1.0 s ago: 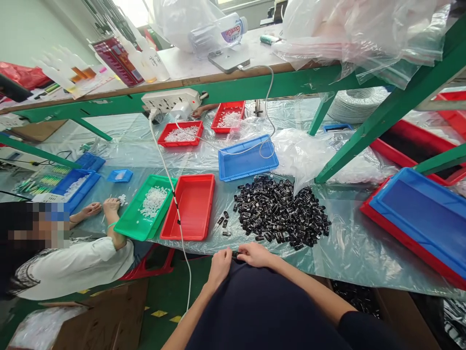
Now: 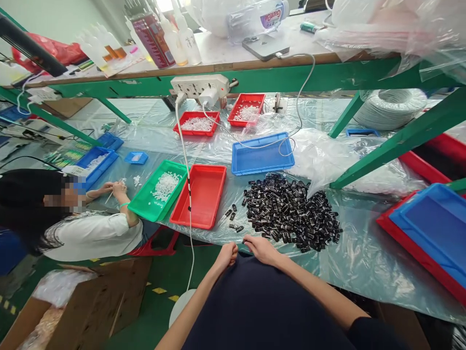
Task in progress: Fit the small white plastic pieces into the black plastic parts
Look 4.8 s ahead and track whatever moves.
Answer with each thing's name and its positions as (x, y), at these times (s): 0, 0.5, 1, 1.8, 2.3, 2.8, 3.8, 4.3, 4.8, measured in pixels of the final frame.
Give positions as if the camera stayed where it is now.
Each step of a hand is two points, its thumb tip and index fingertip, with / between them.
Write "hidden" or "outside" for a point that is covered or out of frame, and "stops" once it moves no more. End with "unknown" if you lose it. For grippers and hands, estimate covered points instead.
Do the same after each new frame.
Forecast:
handful of small white plastic pieces: hidden hidden hidden hidden (237, 248) (244, 250) (232, 251) (226, 252) (218, 253)
small black plastic part: (244, 241) (245, 251) (243, 252) (247, 232) (247, 232) (247, 232) (247, 232) (247, 232) hidden
small black plastic part: hidden hidden hidden hidden (257, 232) (250, 240) (248, 242) (249, 243) (226, 218)
left hand: (237, 242)/(233, 252) (245, 248)/(238, 255) (241, 251)/(236, 257) (223, 238)/(223, 250) (238, 241)/(242, 249) (247, 242)/(249, 248) (248, 243)/(246, 252) (230, 242)/(229, 251) (221, 242)/(220, 253)
right hand: (246, 243)/(243, 243) (249, 251)/(248, 255) (246, 252)/(246, 256) (252, 240)/(250, 232) (256, 236)/(255, 236) (253, 238)/(253, 238) (250, 240)/(254, 241) (247, 244)/(249, 242) (228, 223)/(226, 218)

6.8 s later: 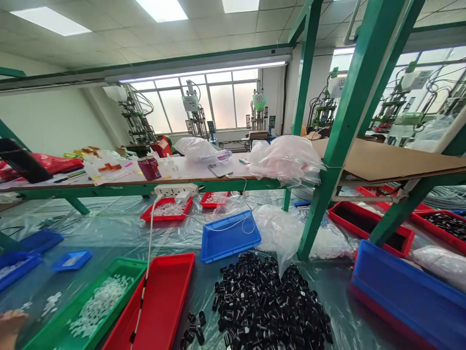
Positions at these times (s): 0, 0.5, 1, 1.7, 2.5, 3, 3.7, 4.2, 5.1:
small black plastic part: hidden hidden hidden hidden hidden hidden hidden (219, 330) outside

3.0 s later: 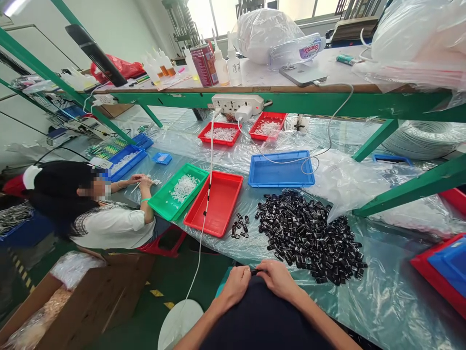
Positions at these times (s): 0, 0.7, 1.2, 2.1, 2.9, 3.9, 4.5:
handful of small white plastic pieces: hidden hidden (234, 272) (248, 269) hidden hidden (241, 271)
small black plastic part: hidden hidden (259, 230) (260, 261) (258, 266) hidden hidden
left hand: (249, 270)/(246, 283) (232, 265)/(232, 276) (236, 262)/(238, 275) (254, 258)/(252, 272) (254, 267)/(248, 276) (242, 264)/(241, 278) (243, 262)/(245, 273)
right hand: (260, 273)/(256, 277) (258, 230)/(255, 226) (260, 233)/(261, 233) (257, 264)/(254, 261) (256, 269)/(250, 268) (258, 241)/(255, 232) (258, 256)/(255, 257)

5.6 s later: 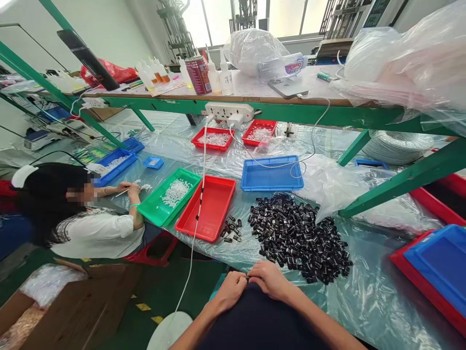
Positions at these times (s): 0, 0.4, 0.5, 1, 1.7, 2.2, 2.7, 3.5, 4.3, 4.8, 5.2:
handful of small white plastic pieces: (239, 279) (242, 281) (239, 281) (226, 280) (227, 277) hidden hidden hidden hidden hidden hidden
small black plastic part: (248, 276) (246, 276) (245, 277) (244, 249) hidden hidden hidden hidden hidden hidden hidden
small black plastic part: hidden hidden hidden hidden hidden hidden (257, 249) (253, 268) (246, 266) hidden hidden
left hand: (244, 279)/(240, 287) (245, 272)/(240, 286) (245, 270)/(239, 286) (231, 264)/(229, 279) (232, 260)/(230, 270) (232, 254)/(230, 271) (243, 257)/(241, 272) (251, 269)/(246, 278) (244, 257)/(239, 275) (225, 256)/(225, 276) (231, 253)/(230, 271)
right hand: (251, 278)/(252, 285) (250, 277)/(248, 282) (249, 277)/(246, 280) (244, 249)/(243, 254) (268, 235)/(266, 234) (269, 238)/(267, 237) (259, 246)/(258, 251) (257, 264)/(255, 266) (249, 264)/(248, 266) (247, 235)/(247, 230) (257, 235)/(257, 236)

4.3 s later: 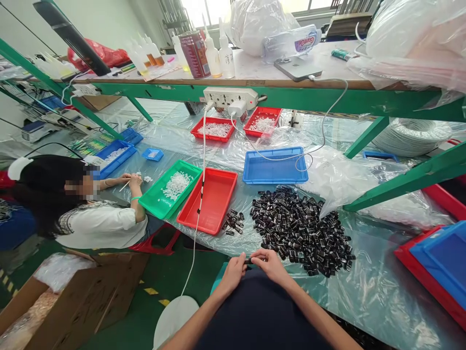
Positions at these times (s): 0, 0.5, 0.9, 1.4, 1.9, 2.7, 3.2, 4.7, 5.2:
small black plastic part: hidden hidden (256, 227) (265, 258) (265, 268) (250, 259) (247, 254) hidden hidden
left hand: (246, 252)/(241, 269) (227, 251)/(227, 270) (233, 248)/(232, 265) (258, 253)/(256, 265) (261, 269)/(259, 279) (247, 259)/(246, 269) unknown
right hand: (251, 258)/(250, 260) (249, 229)/(249, 224) (259, 229)/(259, 230) (263, 259)/(260, 257) (266, 270)/(262, 268) (253, 259)/(249, 259) (249, 254)/(246, 254) (256, 229)/(255, 227) (256, 259)/(252, 256)

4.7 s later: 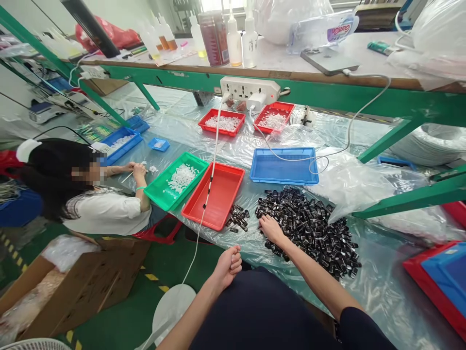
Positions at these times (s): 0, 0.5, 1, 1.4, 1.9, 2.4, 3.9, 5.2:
handful of small white plastic pieces: hidden hidden hidden hidden (231, 248) (239, 214) hidden hidden
small black plastic part: hidden (261, 258) (267, 265) (261, 257) (242, 231) hidden hidden hidden
small black plastic part: hidden hidden hidden hidden hidden (267, 240) (287, 270) (250, 266)
left hand: (240, 248)/(238, 251) (258, 252)/(257, 266) (265, 265)/(261, 274) (258, 255)/(257, 267) (233, 240)/(232, 248) (243, 208)/(242, 207) (267, 222)/(269, 217) (250, 265)/(249, 274)
right hand: (261, 228)/(260, 226) (263, 260)/(259, 257) (271, 265)/(265, 265) (265, 258)/(261, 259) (242, 231)/(241, 232) (267, 243)/(263, 242) (288, 270)/(282, 267) (254, 272)/(251, 270)

